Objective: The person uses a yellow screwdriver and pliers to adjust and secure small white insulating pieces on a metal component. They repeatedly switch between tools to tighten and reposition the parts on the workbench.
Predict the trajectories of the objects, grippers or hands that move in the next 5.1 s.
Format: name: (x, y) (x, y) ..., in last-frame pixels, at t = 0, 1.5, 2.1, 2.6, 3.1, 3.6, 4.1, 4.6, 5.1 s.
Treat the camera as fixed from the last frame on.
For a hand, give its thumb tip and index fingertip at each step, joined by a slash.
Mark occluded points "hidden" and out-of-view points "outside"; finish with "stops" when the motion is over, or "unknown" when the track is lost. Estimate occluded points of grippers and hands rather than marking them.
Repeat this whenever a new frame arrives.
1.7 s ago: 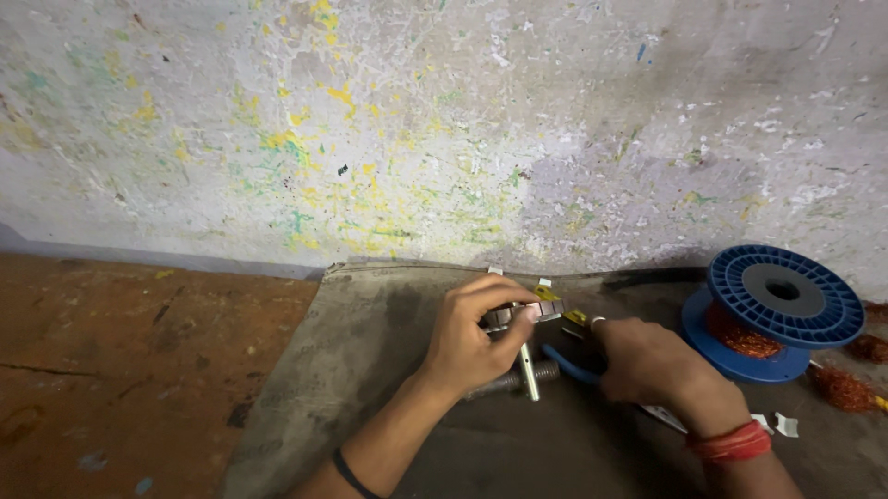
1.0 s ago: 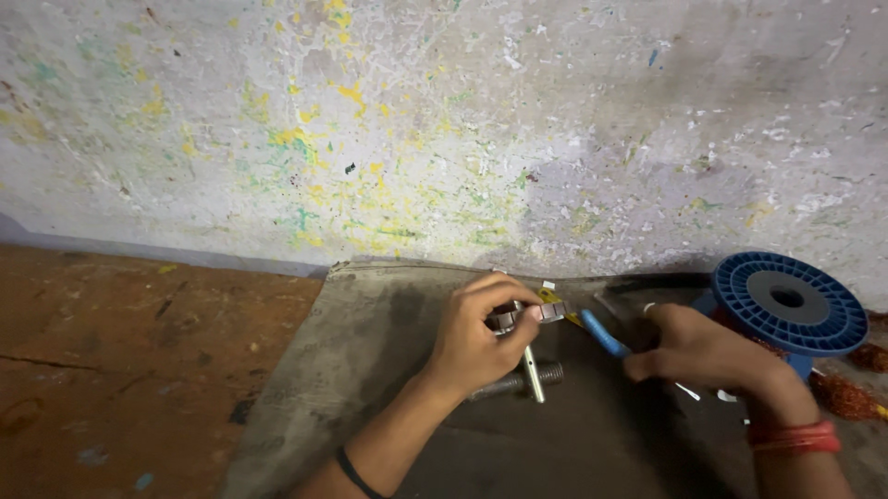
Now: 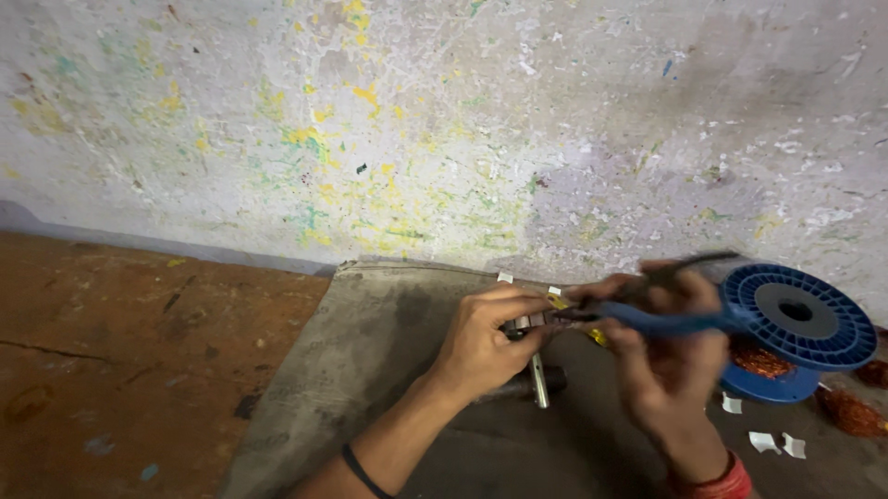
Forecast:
blue-handled pliers: (641, 308) (686, 335) (681, 322) (643, 315) (641, 332) (653, 339) (659, 320) (654, 321) (659, 339)
left hand: (545, 329)/(553, 301) (557, 330)/(552, 307) (559, 332)/(554, 308) (546, 335)/(549, 303) (558, 343)/(550, 312) (561, 348)/(556, 317) (566, 347)/(558, 314) stops
right hand: (611, 315)/(648, 267) (655, 305)/(722, 267) (685, 296)/(696, 230) (637, 329)/(695, 221) (637, 338)/(699, 282) (644, 342)/(680, 292) (658, 328)/(749, 230) (651, 331)/(770, 230) (639, 336)/(688, 294)

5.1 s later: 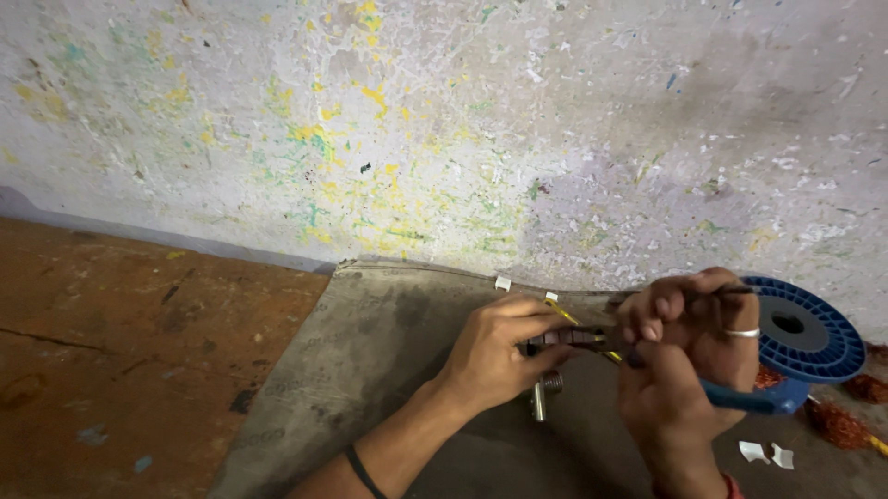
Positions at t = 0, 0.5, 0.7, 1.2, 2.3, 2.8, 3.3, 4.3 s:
blue-handled pliers: (663, 347) (652, 342) (653, 344) (660, 347) (685, 353) (758, 351) (623, 439) (623, 439)
yellow screwdriver: (590, 337) (590, 337) (590, 337) (590, 337) (590, 337) (590, 337) (615, 360) (739, 196)
round metal stator with shaft: (551, 341) (551, 341) (551, 343) (550, 341) (550, 343) (545, 332) (540, 327) (544, 319)
left hand: (567, 356)/(567, 320) (569, 354)/(568, 321) (568, 355)/(569, 325) (563, 352)/(567, 323) (562, 352)/(569, 320) (569, 336)/(563, 314) (554, 329)/(543, 309) (544, 310)/(538, 291)
right hand: (643, 343)/(694, 303) (645, 350)/(722, 252) (641, 352)/(703, 264) (635, 351)/(694, 284) (675, 336)/(702, 297) (755, 304)/(778, 262) (623, 374)/(649, 387) (690, 280)/(679, 273)

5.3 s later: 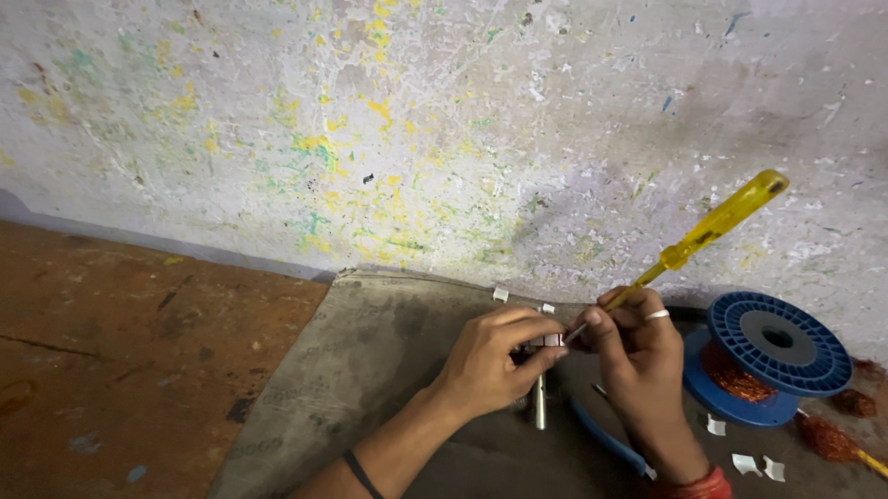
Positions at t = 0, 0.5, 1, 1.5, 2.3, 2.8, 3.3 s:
yellow screwdriver: (677, 255) (712, 287) (714, 287) (709, 285) (674, 249) (682, 251) (666, 249)
right hand: (594, 313)/(604, 304) (592, 320)/(610, 303) (594, 317)/(612, 303) (583, 322)/(583, 314) (575, 318)/(576, 315) (581, 314)/(582, 314) (574, 317)/(575, 313)

